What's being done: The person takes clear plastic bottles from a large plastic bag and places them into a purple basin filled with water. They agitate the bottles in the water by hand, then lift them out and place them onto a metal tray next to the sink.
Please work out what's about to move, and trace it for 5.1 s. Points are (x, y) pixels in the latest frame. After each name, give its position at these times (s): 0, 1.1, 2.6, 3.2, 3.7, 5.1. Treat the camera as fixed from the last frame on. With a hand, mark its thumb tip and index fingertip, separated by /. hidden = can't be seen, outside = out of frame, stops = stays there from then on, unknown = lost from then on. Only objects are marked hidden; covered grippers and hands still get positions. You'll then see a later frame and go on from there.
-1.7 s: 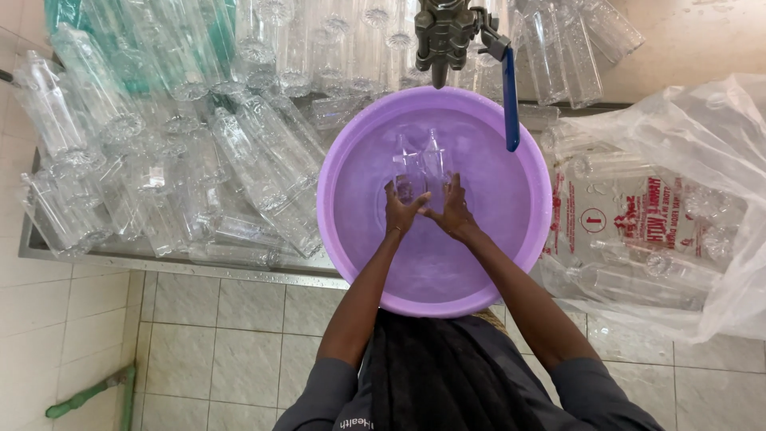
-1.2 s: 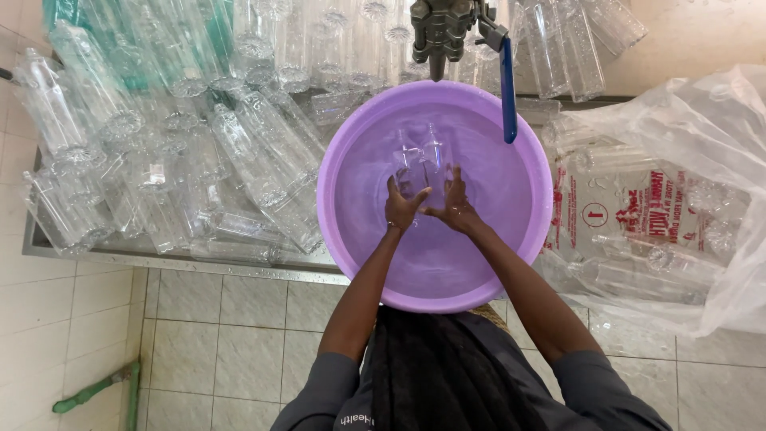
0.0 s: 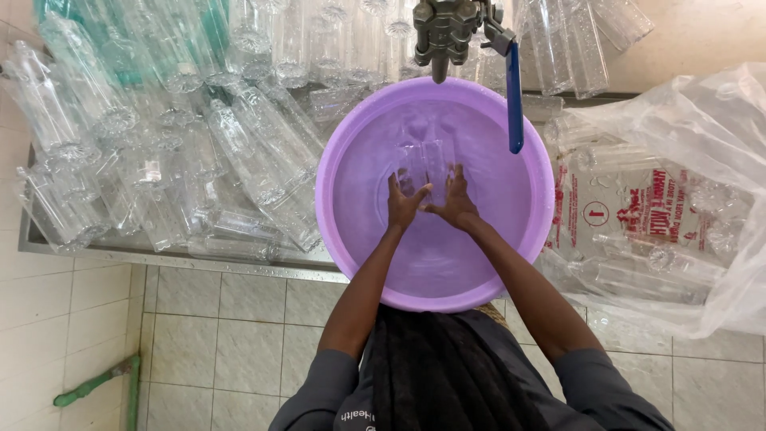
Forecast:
clear plastic bottle: (413, 157) (414, 207) (428, 228) (441, 266) (441, 268) (364, 215)
clear plastic bottle: (442, 156) (454, 203) (478, 251) (499, 248) (499, 279) (446, 242)
left hand: (431, 185)/(397, 170) (400, 209)/(411, 193) (418, 219)/(415, 201) (436, 250)/(415, 225) (422, 239)/(421, 220) (337, 190)/(391, 187)
right hand: (420, 209)/(460, 160) (485, 207)/(470, 200) (478, 268)/(480, 221) (503, 231)/(510, 198) (507, 280)/(495, 256) (473, 224)/(403, 225)

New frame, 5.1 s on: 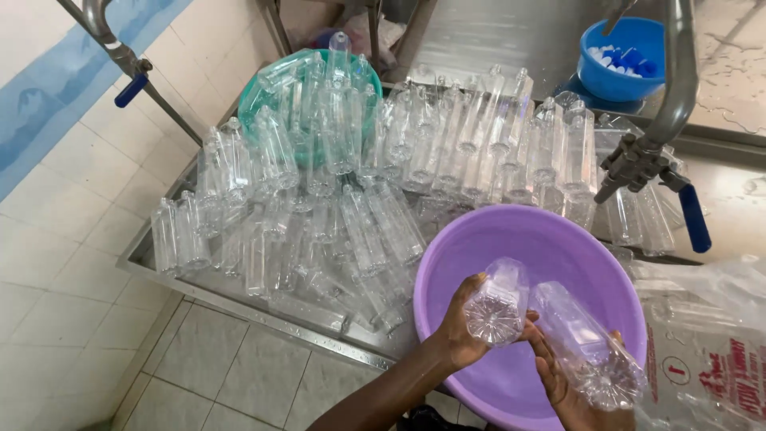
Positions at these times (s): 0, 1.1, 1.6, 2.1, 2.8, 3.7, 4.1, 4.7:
clear plastic bottle: (498, 303) (314, 123) (304, 123) (312, 126) hidden hidden hidden hidden
clear plastic bottle: (583, 344) (489, 126) (460, 115) (482, 118) hidden hidden hidden hidden
left hand: (481, 275)/(520, 286) (333, 135)/(290, 115) (322, 124)/(295, 115) (315, 150)/(300, 131) (491, 286)/(467, 259) outside outside/(752, 414) outside/(745, 387)
right hand: (615, 331)/(535, 320) (458, 139)/(503, 111) (434, 130)/(463, 105) (465, 179)/(481, 165) (559, 312)/(555, 294) outside outside outside/(748, 424)

